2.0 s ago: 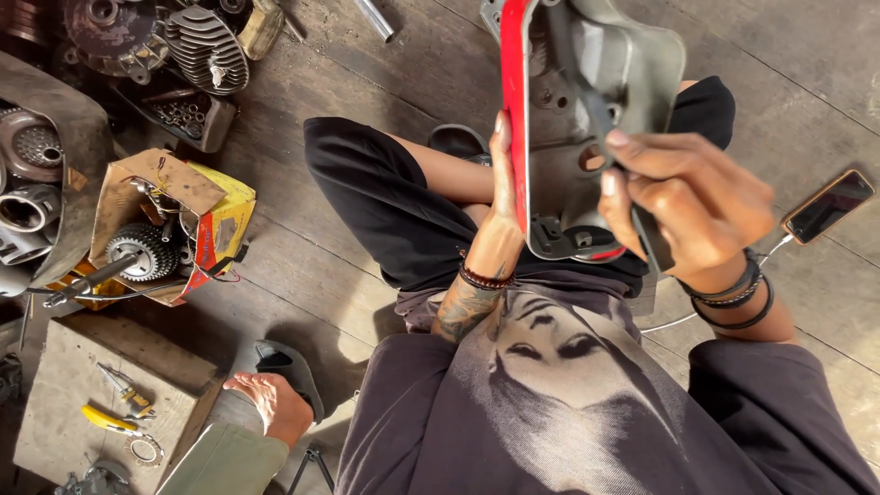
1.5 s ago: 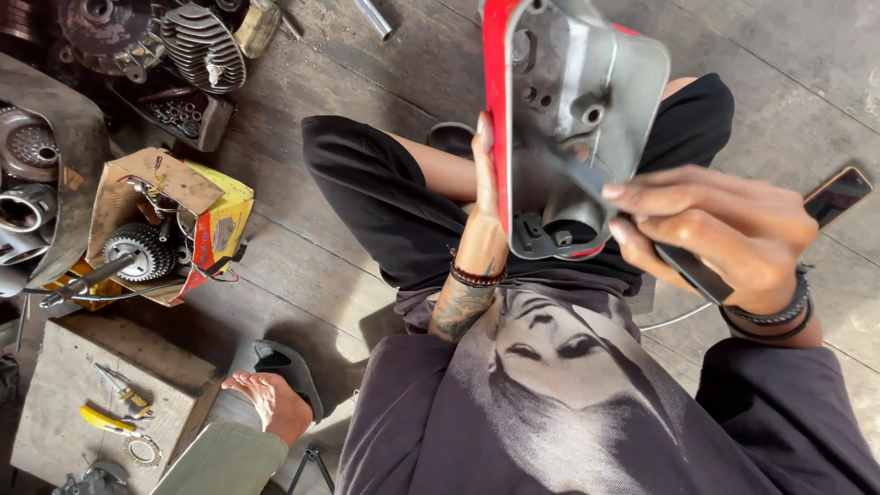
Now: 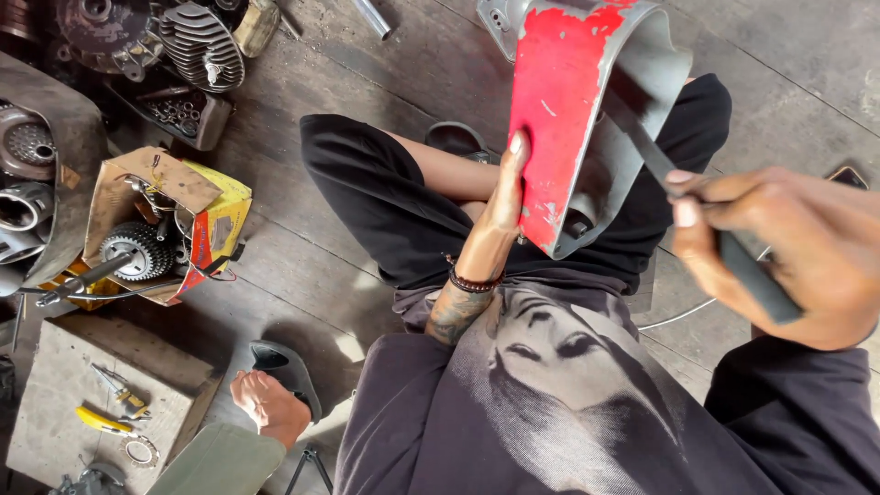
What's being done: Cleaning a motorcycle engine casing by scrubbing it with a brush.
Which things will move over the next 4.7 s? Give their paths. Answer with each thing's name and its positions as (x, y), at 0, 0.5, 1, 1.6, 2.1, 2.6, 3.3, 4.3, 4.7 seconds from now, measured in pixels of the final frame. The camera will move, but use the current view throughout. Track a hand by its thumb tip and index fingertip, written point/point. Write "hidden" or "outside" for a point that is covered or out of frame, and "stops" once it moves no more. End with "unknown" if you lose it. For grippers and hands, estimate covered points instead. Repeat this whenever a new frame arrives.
red and gray metal engine casing: (588, 117) (563, 109) (525, 113) (530, 118) (553, 125) (576, 123) (556, 118) (546, 114) (561, 116)
gray long-handled wire brush: (687, 199) (634, 210) (634, 203) (601, 217) (637, 241) (629, 287) (619, 269) (620, 272) (667, 292)
left hand: (520, 134)/(565, 125) (496, 131)/(537, 114) (455, 136)/(502, 96) (455, 132)/(513, 96) (462, 125)/(524, 97) (494, 157)/(546, 124) (470, 146)/(533, 103) (462, 143)/(523, 105) (475, 145)/(534, 109)
right hand: (684, 194)/(720, 235) (628, 203)/(650, 227) (632, 237)/(661, 246) (598, 237)/(625, 255) (638, 265)/(671, 271) (605, 308)/(642, 291) (603, 277)/(647, 296) (607, 274)/(651, 292) (663, 298)/(716, 320)

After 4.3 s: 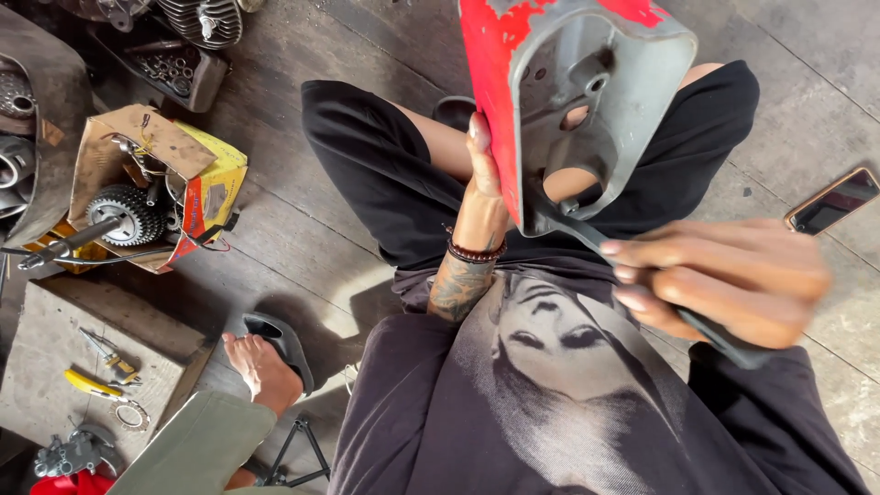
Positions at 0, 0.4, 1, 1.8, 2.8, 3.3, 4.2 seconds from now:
red and gray metal engine casing: (567, 96) (583, 100) (568, 100) (558, 98) (560, 101) (549, 103) (551, 103)
gray long-handled wire brush: (639, 275) (685, 299) (679, 287) (671, 251) (706, 191) (701, 224) (735, 241)
left hand: (474, 121)/(543, 85) (487, 125)/(553, 90) (479, 123)/(543, 84) (471, 127)/(536, 85) (471, 125)/(534, 82) (449, 115)/(516, 72) (451, 113)/(512, 77)
right hand: (624, 277)/(670, 299) (680, 305)/(735, 333) (688, 295)/(749, 329) (643, 263)/(678, 269) (687, 208)/(706, 178) (748, 231)/(802, 197) (806, 246)/(836, 234)

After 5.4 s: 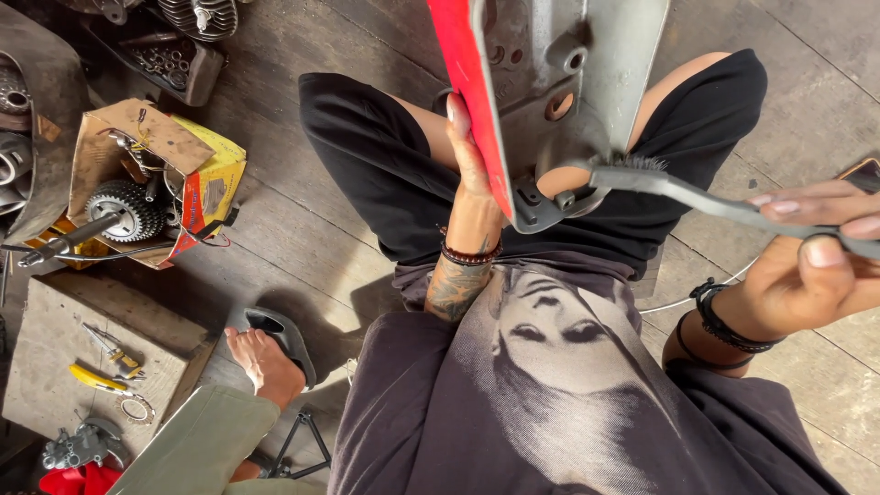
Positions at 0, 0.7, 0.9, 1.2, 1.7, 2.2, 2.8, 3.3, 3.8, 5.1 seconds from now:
red and gray metal engine casing: (553, 94) (574, 94) (556, 92) (545, 92) (528, 91) (517, 84) (527, 89) (522, 86) (538, 81) (536, 70)
gray long-handled wire brush: (756, 216) (767, 170) (732, 237) (741, 234) (738, 233) (741, 210) (738, 208) (736, 217) (734, 216) (708, 252)
left hand: (453, 103)/(509, 68) (495, 117)/(549, 102) (476, 111)/(518, 87) (463, 113)/(508, 80) (445, 124)/(475, 95) (432, 83)/(494, 40) (442, 78)/(514, 40) (440, 73)/(508, 33) (451, 70)/(517, 37) (464, 74)/(529, 50)
right hand: (828, 240)/(850, 219) (817, 235)/(859, 220) (743, 254)/(804, 251) (785, 246)/(822, 239) (834, 282)/(846, 240) (848, 217)/(860, 185) (835, 205)/(847, 190) (831, 218)/(847, 202) (824, 212)/(846, 199) (744, 288)/(801, 289)

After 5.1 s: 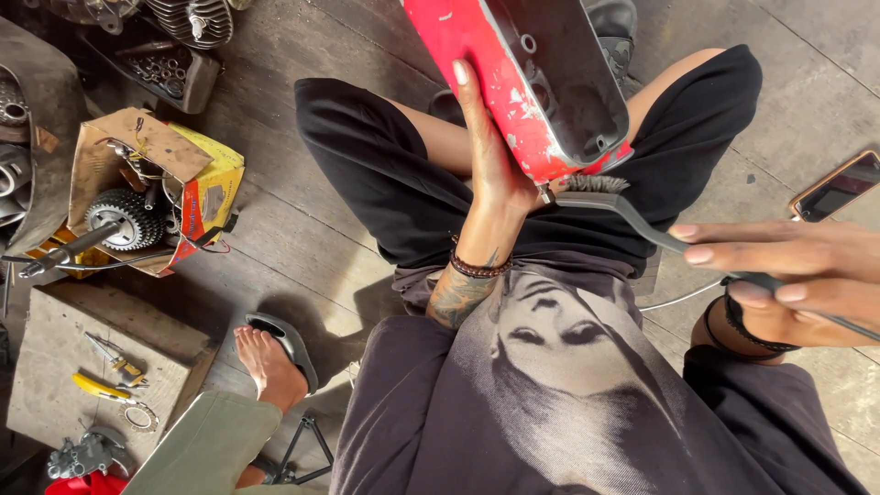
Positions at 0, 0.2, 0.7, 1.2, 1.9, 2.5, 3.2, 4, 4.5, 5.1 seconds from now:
red and gray metal engine casing: (533, 71) (536, 68) (534, 77) (532, 74) (528, 73) (474, 71) (433, 79) (528, 67) (495, 90) (538, 117)
gray long-handled wire brush: (708, 256) (710, 236) (747, 191) (715, 245) (724, 245) (650, 229) (655, 220) (691, 144) (612, 97) (608, 187)
left hand: (460, 77)/(526, 51) (459, 75)/(525, 51) (454, 68)/(515, 46) (451, 68)/(515, 51) (444, 70)/(511, 45) (401, 96)/(440, 63) (418, 110)/(443, 67) (479, 98)/(528, 82) (481, 110)/(489, 87) (526, 135)/(507, 103)
right hand: (745, 292)/(803, 294) (761, 263)/(798, 253) (833, 215)/(854, 187) (748, 286)/(825, 268) (762, 289)/(811, 272) (645, 239)/(651, 240) (715, 212)/(719, 196) (708, 156)/(708, 154) (646, 134)/(648, 110) (606, 188)/(593, 174)

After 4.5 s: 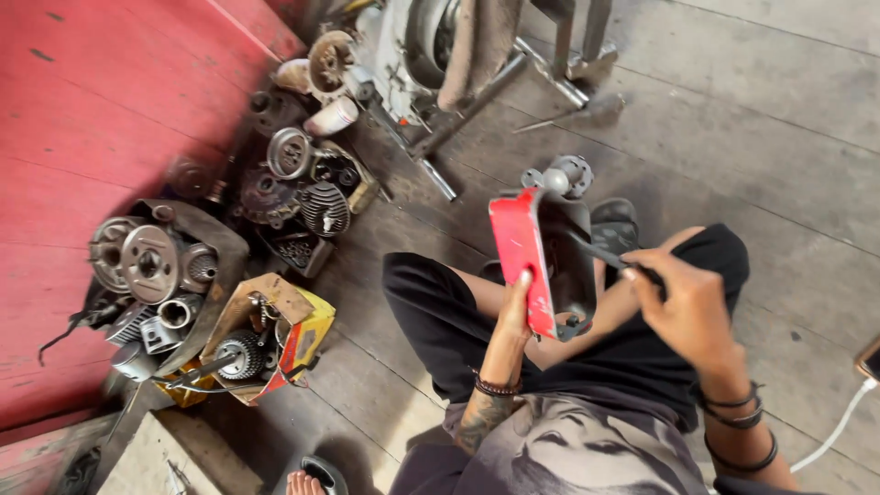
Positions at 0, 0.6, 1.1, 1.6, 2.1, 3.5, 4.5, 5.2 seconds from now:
red and gray metal engine casing: (542, 261) (578, 282) (564, 262) (561, 267) (545, 265) (543, 269) (594, 274) (585, 283)
gray long-handled wire brush: (605, 256) (619, 319) (601, 311) (600, 286) (580, 310) (588, 339) (633, 304) (645, 319)
left hand: (531, 273)/(539, 261) (567, 293)/(555, 273) (526, 245)/(547, 249) (524, 260)/(552, 257) (518, 257)/(539, 254) (524, 269)/(546, 263) (590, 304)/(572, 232) (577, 312)/(569, 246)
right hand: (633, 279)/(629, 264) (617, 319)/(607, 310) (614, 322)/(601, 307) (613, 303)/(598, 291) (599, 322)/(589, 311) (622, 360)/(607, 339) (644, 309)/(629, 306) (659, 316)/(635, 323)

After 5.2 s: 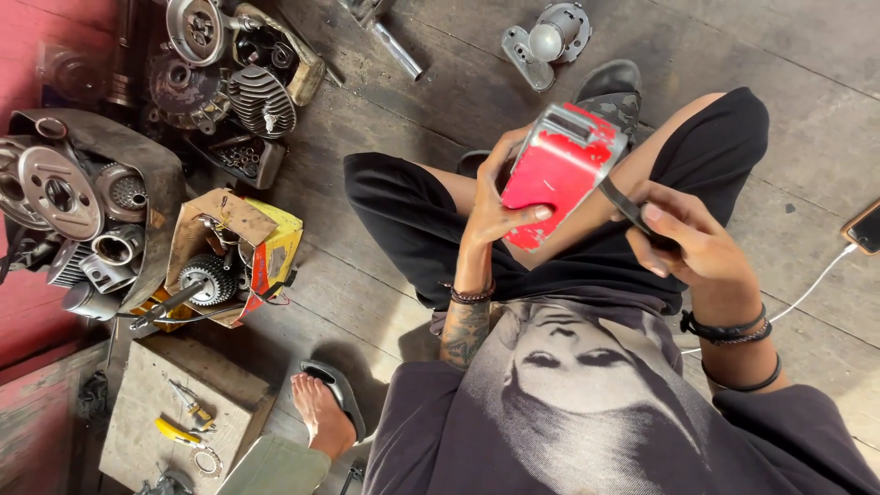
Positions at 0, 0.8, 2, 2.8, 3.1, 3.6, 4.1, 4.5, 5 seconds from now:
red and gray metal engine casing: (561, 176) (549, 169) (582, 138) (575, 174) (559, 168) (553, 172) (559, 175) (558, 178) (546, 175)
gray long-handled wire brush: (633, 213) (741, 194) (713, 92) (742, 37) (638, 131) (625, 203) (632, 192) (676, 134) (644, 178)
left hand: (554, 213)/(540, 131) (564, 215)/(504, 128) (611, 182)/(504, 111) (511, 168)/(544, 176) (493, 170)/(515, 169) (491, 170)/(514, 172) (496, 174)/(513, 176) (494, 172)/(523, 179) (483, 167)/(523, 160)
right hand: (650, 209)/(621, 219) (738, 180)/(741, 189) (643, 141)/(642, 131) (747, 59)/(730, 26) (673, 127)/(651, 120) (677, 183)/(642, 174) (683, 164)/(658, 157) (721, 138)/(703, 144) (688, 168)/(690, 170)

